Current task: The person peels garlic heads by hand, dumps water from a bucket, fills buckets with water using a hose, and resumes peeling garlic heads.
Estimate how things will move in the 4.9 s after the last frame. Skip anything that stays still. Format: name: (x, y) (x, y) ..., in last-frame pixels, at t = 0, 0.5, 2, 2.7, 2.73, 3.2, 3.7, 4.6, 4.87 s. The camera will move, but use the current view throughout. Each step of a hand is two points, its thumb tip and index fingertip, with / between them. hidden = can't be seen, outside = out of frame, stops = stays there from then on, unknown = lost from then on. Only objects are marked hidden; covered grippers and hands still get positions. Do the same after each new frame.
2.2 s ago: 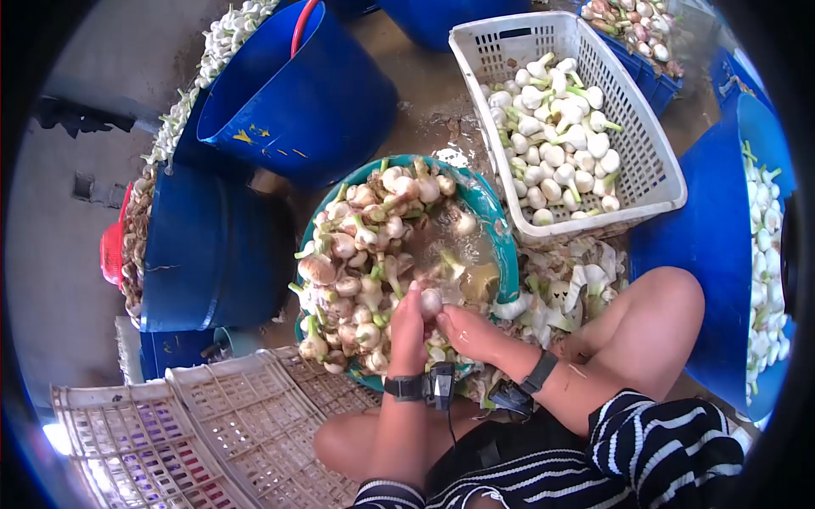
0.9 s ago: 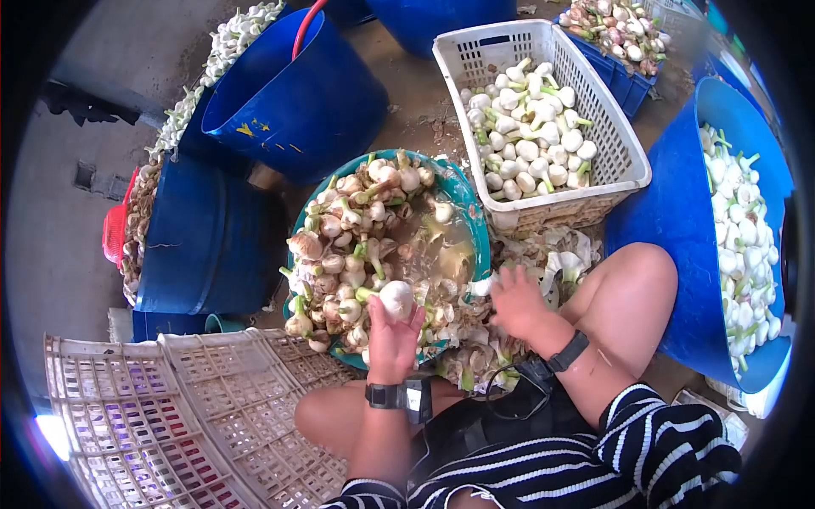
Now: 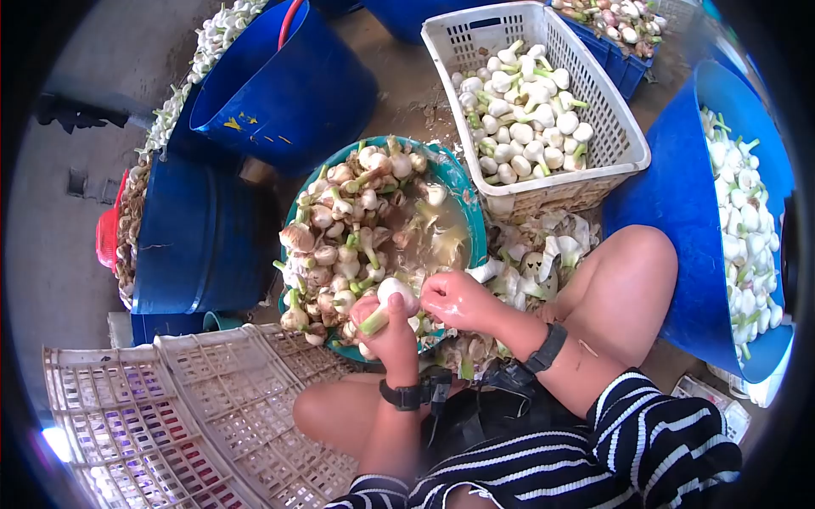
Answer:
garlic head with green stem: (396, 298) (395, 314) (425, 300) (435, 301) (442, 293) (439, 308) (390, 308) hidden hidden
left hand: (401, 294)/(390, 306) (355, 301)/(392, 295) (411, 292)/(414, 278) (365, 305)/(376, 291) (368, 306)/(378, 288) (432, 303)/(427, 294) (365, 301)/(376, 306) (339, 284)/(347, 275) (374, 275)/(371, 276)
right hand: (424, 298)/(428, 303) (454, 293)/(459, 283) (436, 295)/(442, 308) (462, 284)/(448, 293) (464, 281)/(450, 291) (453, 315)/(457, 310) (457, 298)/(467, 298) (397, 243)/(396, 228) (390, 299)/(388, 288)

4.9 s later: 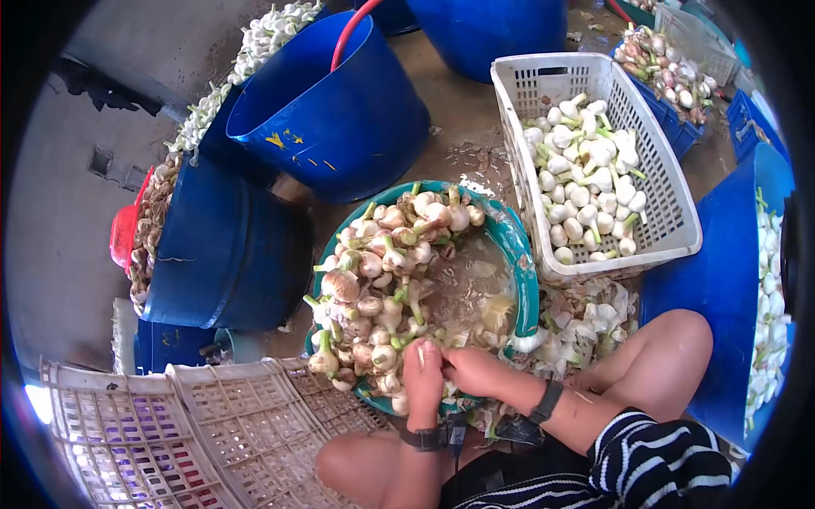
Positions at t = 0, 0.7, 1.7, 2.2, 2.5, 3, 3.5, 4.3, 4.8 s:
pink-tinged garlic head with green stem: (429, 352) (462, 381) (448, 384) (466, 385) (478, 386) (500, 386) (462, 388) (466, 403) (496, 392)
left hand: (427, 341)/(420, 339) (453, 362)/(460, 373) (413, 374)/(441, 359) (464, 379)/(469, 400) unknown
right hand: (441, 367)/(438, 354) (472, 375)/(478, 382) (529, 400)/(520, 384) (486, 409)/(496, 406) unknown

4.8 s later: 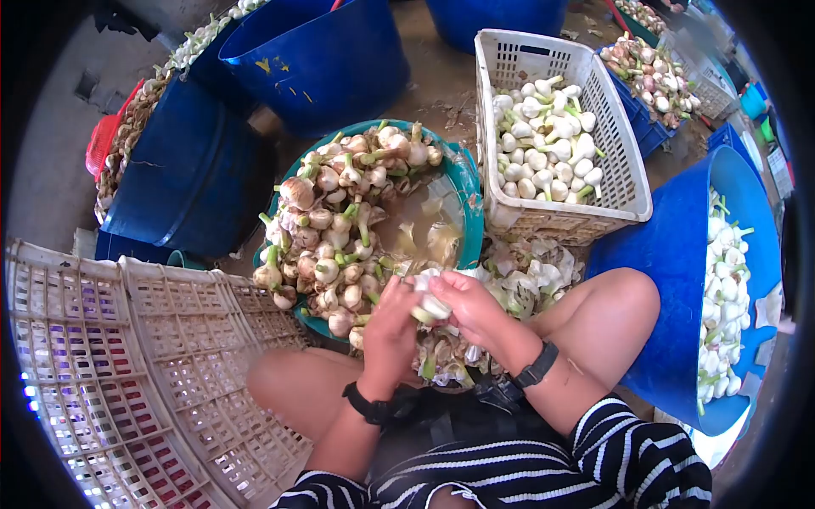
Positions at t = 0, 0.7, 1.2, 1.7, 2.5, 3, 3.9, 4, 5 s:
pink-tinged garlic head with green stem: (432, 298) hidden hidden hidden (479, 296) (729, 257) hidden hidden hidden
left hand: (410, 308)/(415, 292) (409, 283)/(450, 300) (416, 282)/(424, 284) (451, 284)/(440, 270) (454, 280)/(469, 274) (738, 298)/(710, 236) (365, 299)/(341, 296) (381, 298)/(357, 285) (407, 283)/(409, 273)
right hand: (431, 283)/(419, 292) (497, 260)/(479, 262) (526, 236)/(526, 236) (493, 286)/(508, 280) (514, 293)/(517, 307) (617, 384)/(611, 383) (755, 331)/(752, 291) (709, 288)/(688, 272) (428, 313)/(437, 313)

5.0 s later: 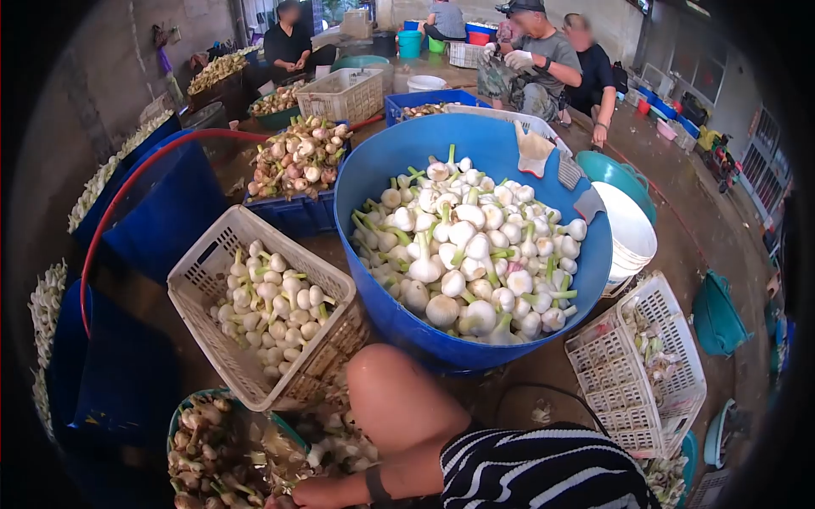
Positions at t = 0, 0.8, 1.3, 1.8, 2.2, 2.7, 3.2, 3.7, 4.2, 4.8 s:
garlic head with long green stem: hidden hidden hidden outside (321, 480) (264, 285) stops
garlic head with green stem: hidden hidden hidden hidden hidden hidden (281, 508) (284, 499) (283, 491) outside
left hand: (275, 505)/(274, 496) outside/(261, 501) outside/(301, 499) outside outside outside (256, 505)/(263, 497) (260, 496)/(263, 481) outside/(276, 494) outside
right hand: (303, 508)/(310, 503) (295, 504)/(296, 495) (295, 489)/(305, 489) (291, 410)/(276, 410) (267, 473)/(269, 490) (286, 484)/(274, 482) (290, 507)/(293, 496) (292, 491)/(303, 493) (281, 485)/(282, 491) (303, 448)/(305, 440)

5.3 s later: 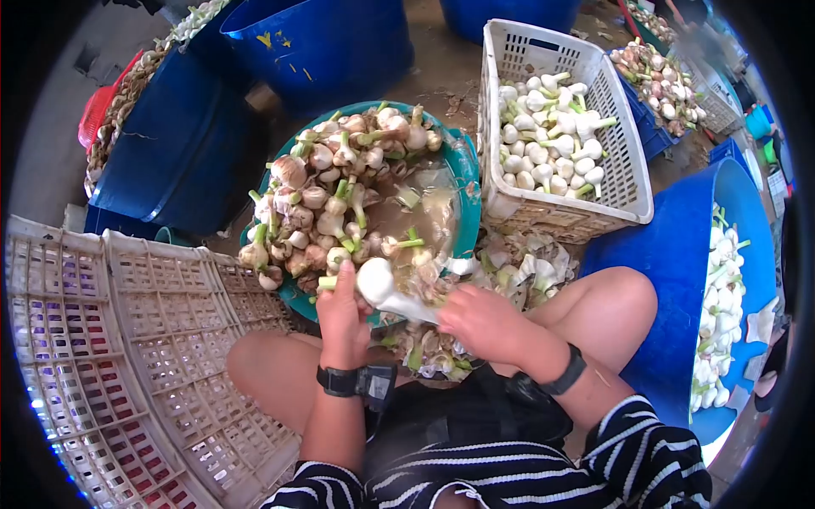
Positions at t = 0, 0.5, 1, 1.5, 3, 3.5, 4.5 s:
garlic head with green stem: (376, 280) (484, 208) hidden hidden hidden hidden hidden
left hand: (347, 262)/(357, 271) (306, 268)/(344, 263) (349, 264)/(377, 266) (380, 270)/(390, 268) (444, 306)/(436, 265) (448, 327)/(463, 320) (423, 314)/(444, 268)
right hand: (446, 330)/(449, 318) (511, 176)/(473, 172) (399, 264)/(403, 263) (412, 303)/(417, 303) (474, 252)/(457, 246) (491, 238)/(493, 233) (441, 295)/(439, 286)

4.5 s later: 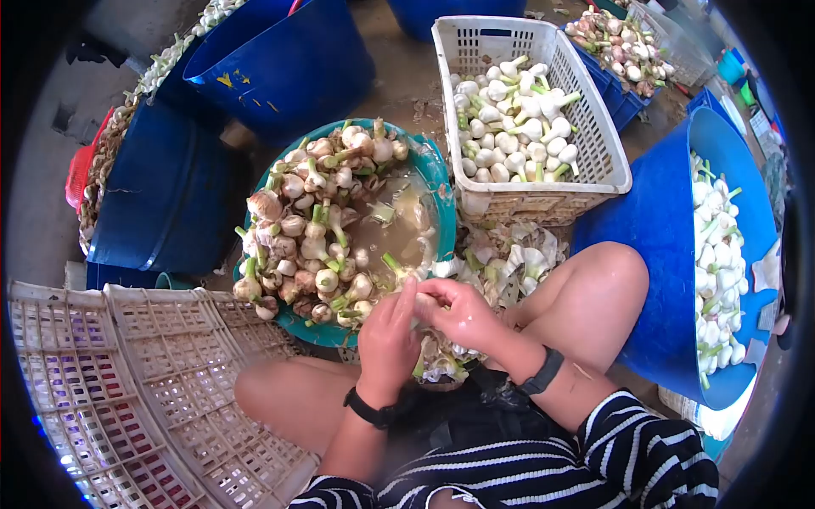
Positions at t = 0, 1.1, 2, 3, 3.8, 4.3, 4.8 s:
garlic head with green stem: (418, 309) (391, 306) hidden hidden hidden hidden hidden
garlic head with green stem: hidden hidden hidden (411, 279) (352, 315) (479, 172) hidden
left hand: (402, 323)/(411, 276) (348, 298)/(376, 272) (329, 289)/(348, 280) (408, 313)/(403, 289) (342, 302)/(354, 304) (279, 310)/(317, 297) (317, 282)/(313, 274)
right hand: (415, 303)/(414, 294) (411, 280)/(404, 284) (364, 299)/(372, 295) (409, 282)/(403, 288) (428, 269)/(448, 295) (450, 162)/(400, 163) (353, 272)/(341, 246)

